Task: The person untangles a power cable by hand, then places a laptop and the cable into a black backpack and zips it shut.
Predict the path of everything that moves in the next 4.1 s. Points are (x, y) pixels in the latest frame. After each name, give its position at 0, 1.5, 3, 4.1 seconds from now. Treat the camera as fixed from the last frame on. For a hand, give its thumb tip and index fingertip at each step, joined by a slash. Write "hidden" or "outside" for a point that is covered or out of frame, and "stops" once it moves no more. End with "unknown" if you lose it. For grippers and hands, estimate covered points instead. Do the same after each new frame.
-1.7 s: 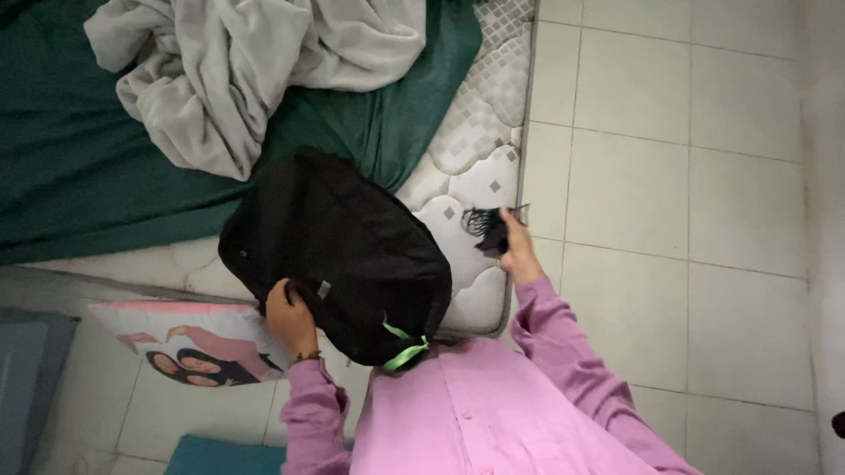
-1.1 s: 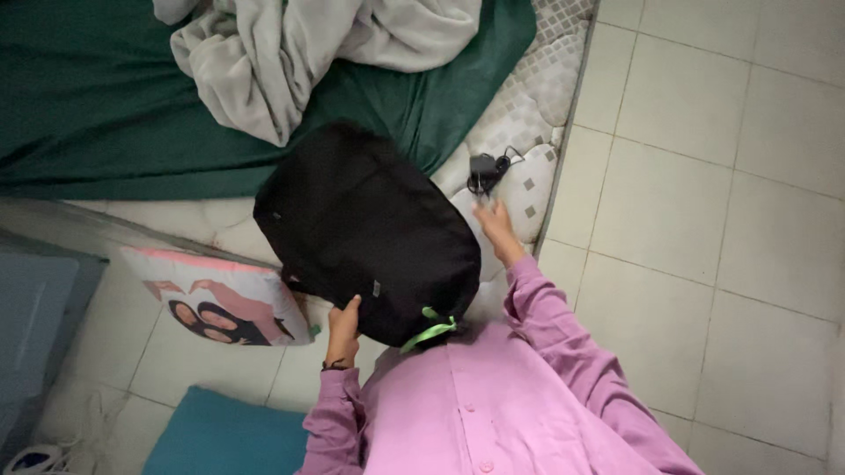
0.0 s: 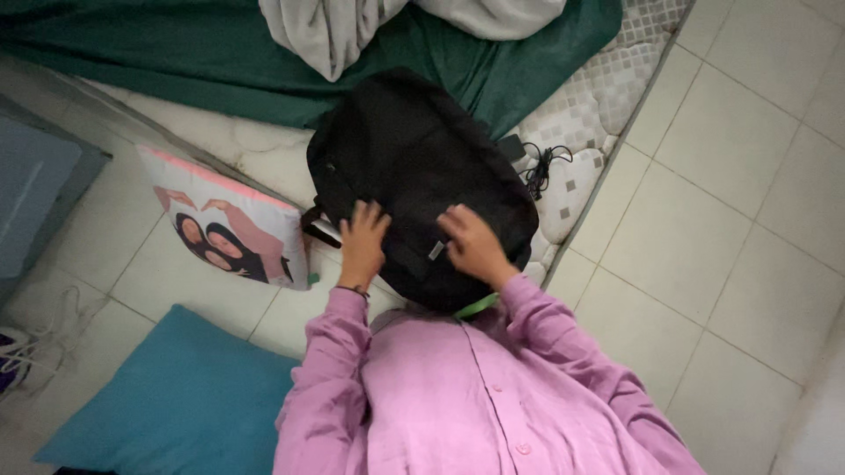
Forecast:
black backpack: (420, 187) (425, 186) (431, 188) (444, 185)
left hand: (373, 239)/(383, 216) (404, 238)/(410, 214) (348, 235)/(350, 233) (465, 249)/(461, 241)
right hand: (450, 242)/(442, 218) (445, 218)/(448, 215) (460, 277)/(467, 262) (474, 263)/(480, 260)

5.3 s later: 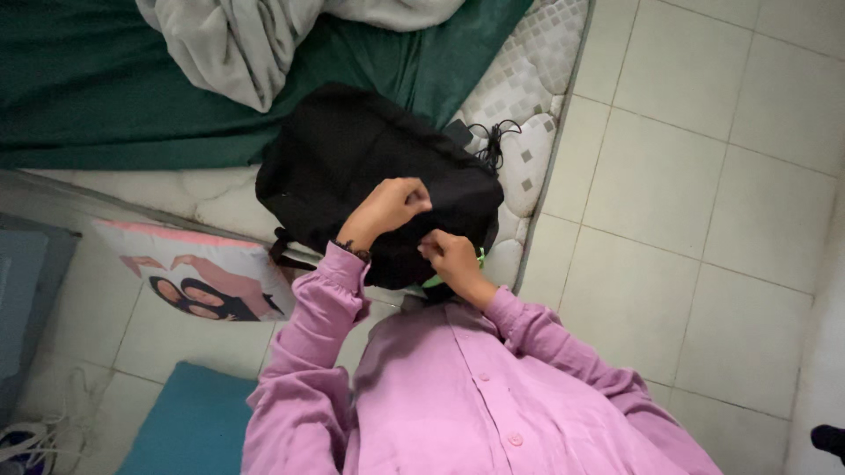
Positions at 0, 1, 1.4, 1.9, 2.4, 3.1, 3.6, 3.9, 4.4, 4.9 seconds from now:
black backpack: (379, 185) (365, 176) (357, 184) (358, 203) (339, 184) (327, 175) (360, 175) (345, 158) (340, 150) (357, 166)
dark gray ASUS laptop: hidden (385, 207) hidden hidden hidden (368, 168) (408, 171) (372, 103) (314, 56) (292, 38)
left hand: (429, 211)/(423, 203) (319, 157)/(319, 139) (429, 226)/(427, 202) (399, 197)/(397, 194) (420, 187)/(418, 185) (192, 82)/(185, 73) (384, 222)/(370, 180) (384, 204)/(354, 148) (303, 134)/(285, 105) (298, 116)/(280, 88)
right hand: (424, 247)/(424, 243) (455, 144)/(450, 146) (457, 200)/(451, 191) (441, 199)/(431, 188) (442, 148)/(446, 152) (397, 206)/(407, 210) (424, 207)/(433, 208) (379, 175)/(384, 151) (435, 138)/(421, 129) (417, 211)/(411, 200)

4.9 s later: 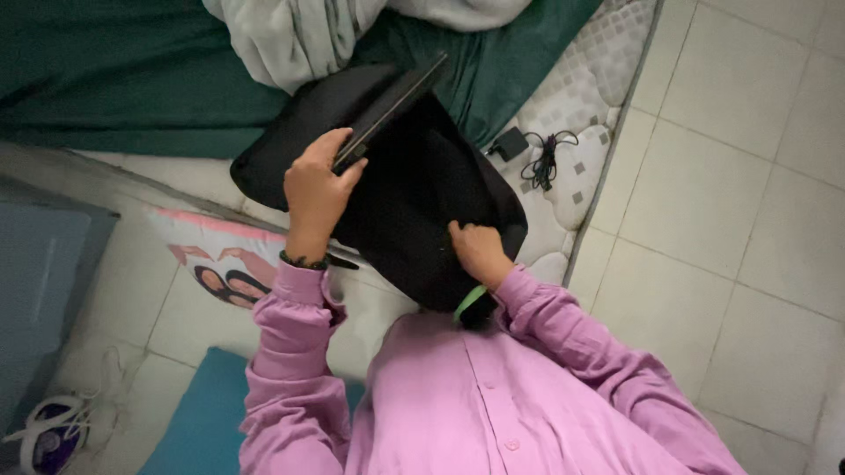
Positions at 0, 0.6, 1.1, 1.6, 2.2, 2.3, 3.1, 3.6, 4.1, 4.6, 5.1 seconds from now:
black backpack: (403, 191) (396, 184) (374, 195) (374, 186) (324, 167) (318, 180) (327, 192) (343, 186) (352, 172) (355, 180) (345, 181)
dark gray ASUS laptop: (387, 112) (333, 76) (419, 167) (444, 183) (524, 171) (525, 178) (557, 198) (547, 210) (547, 225) (501, 241) (437, 198)
left hand: (362, 159)/(347, 130) (326, 126)/(306, 96) (429, 223)/(417, 194) (360, 200)/(360, 158) (215, 125)/(208, 94) (233, 148)/(223, 119) (382, 265)/(370, 208) (364, 175)/(353, 177) (413, 165)/(418, 145) (417, 184)/(424, 161) (392, 196)/(402, 148)
right hand: (460, 242)/(455, 230) (443, 211)/(443, 187) (429, 169)/(430, 158) (475, 187)/(476, 167) (588, 216)/(578, 194) (584, 216)/(577, 193) (595, 229)/(598, 207) (589, 233)/(587, 210) (588, 246)/(577, 230) (531, 262)/(522, 247) (426, 203)/(425, 185)

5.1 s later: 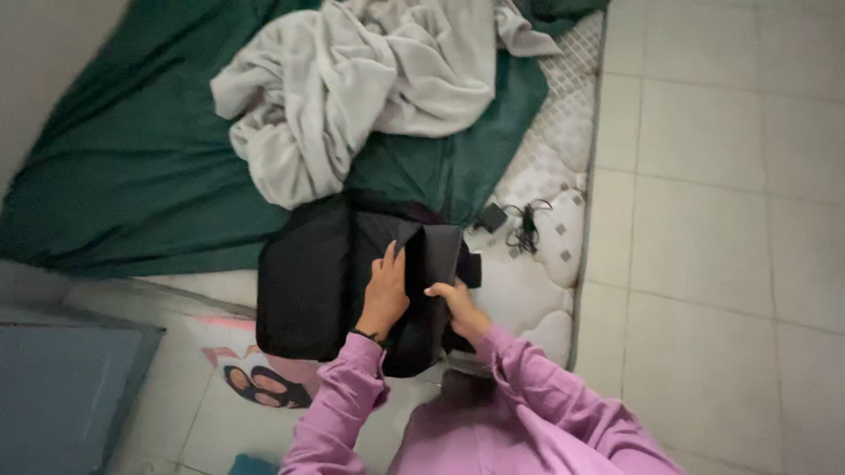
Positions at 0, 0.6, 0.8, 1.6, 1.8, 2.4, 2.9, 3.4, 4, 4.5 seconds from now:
black backpack: (357, 280) (334, 272) (329, 273) (332, 275) (330, 271) (346, 279) (356, 270) (356, 270) (357, 265) (363, 274)
dark gray ASUS laptop: (436, 284) (362, 260) (361, 259) (349, 258) (355, 260) (415, 270) stops
left hand: (398, 288)/(402, 246) (384, 260)/(334, 226) (382, 263)/(339, 227) (365, 251)/(323, 217) (369, 253)/(330, 217) (416, 289)/(409, 271) (392, 295)/(384, 277) (395, 291)/(390, 289) (398, 281)/(387, 282) (357, 294)/(350, 289)
right hand: (430, 291)/(429, 275) (392, 283)/(380, 268) (387, 288)/(382, 272) (393, 286)/(393, 275) (403, 278)/(404, 269) (430, 275)/(431, 269) (405, 286)/(408, 274) (416, 287)/(424, 281) (414, 286)/(431, 282) (430, 275)/(440, 268)

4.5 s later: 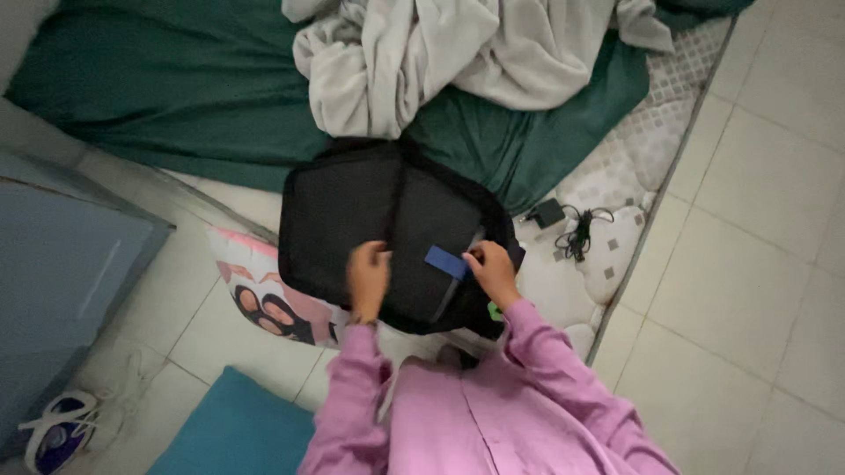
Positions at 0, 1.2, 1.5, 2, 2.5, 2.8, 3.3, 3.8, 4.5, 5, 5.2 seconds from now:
black backpack: (396, 237) (404, 239) (400, 234) (398, 234) (386, 240) (389, 246) (390, 237) (389, 232) (410, 236) (417, 240) (420, 240)
left hand: (385, 256)/(378, 249) (464, 332)/(469, 298) (369, 302)/(358, 292) (366, 303)/(349, 290) (361, 314)/(350, 312) (371, 320)/(367, 325) (422, 339)/(415, 342) (416, 334)/(415, 327) (423, 328)/(429, 318) (436, 330)/(436, 324) (435, 329)/(439, 322)
right hand: (464, 257)/(476, 251) (491, 261)/(495, 272) (473, 274)/(494, 266) (482, 255)/(490, 239) (479, 279)/(490, 257) (454, 298)/(452, 287) (426, 320)/(427, 333) (420, 319)/(419, 325) (437, 326)/(442, 324) (477, 332)/(480, 331) (488, 328)/(489, 326)

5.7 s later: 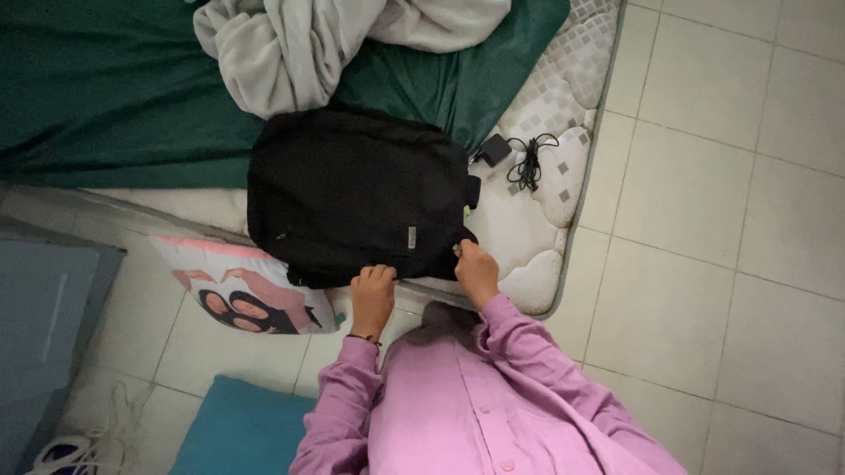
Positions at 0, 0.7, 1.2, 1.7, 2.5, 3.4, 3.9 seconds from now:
black backpack: (359, 198) (366, 200) (356, 217) (353, 216) stops
left hand: (395, 282)/(394, 273) (444, 280)/(432, 277) (422, 300)/(413, 295) (439, 277)/(422, 266) (458, 236)/(445, 240) (432, 192)/(429, 181) (446, 177)/(441, 174)
right hand: (461, 252)/(460, 252) (473, 242)/(471, 237) (469, 210)/(472, 209) (471, 206)/(473, 205) (462, 188)/(460, 186) (447, 183)/(448, 180) (455, 180)/(451, 175)

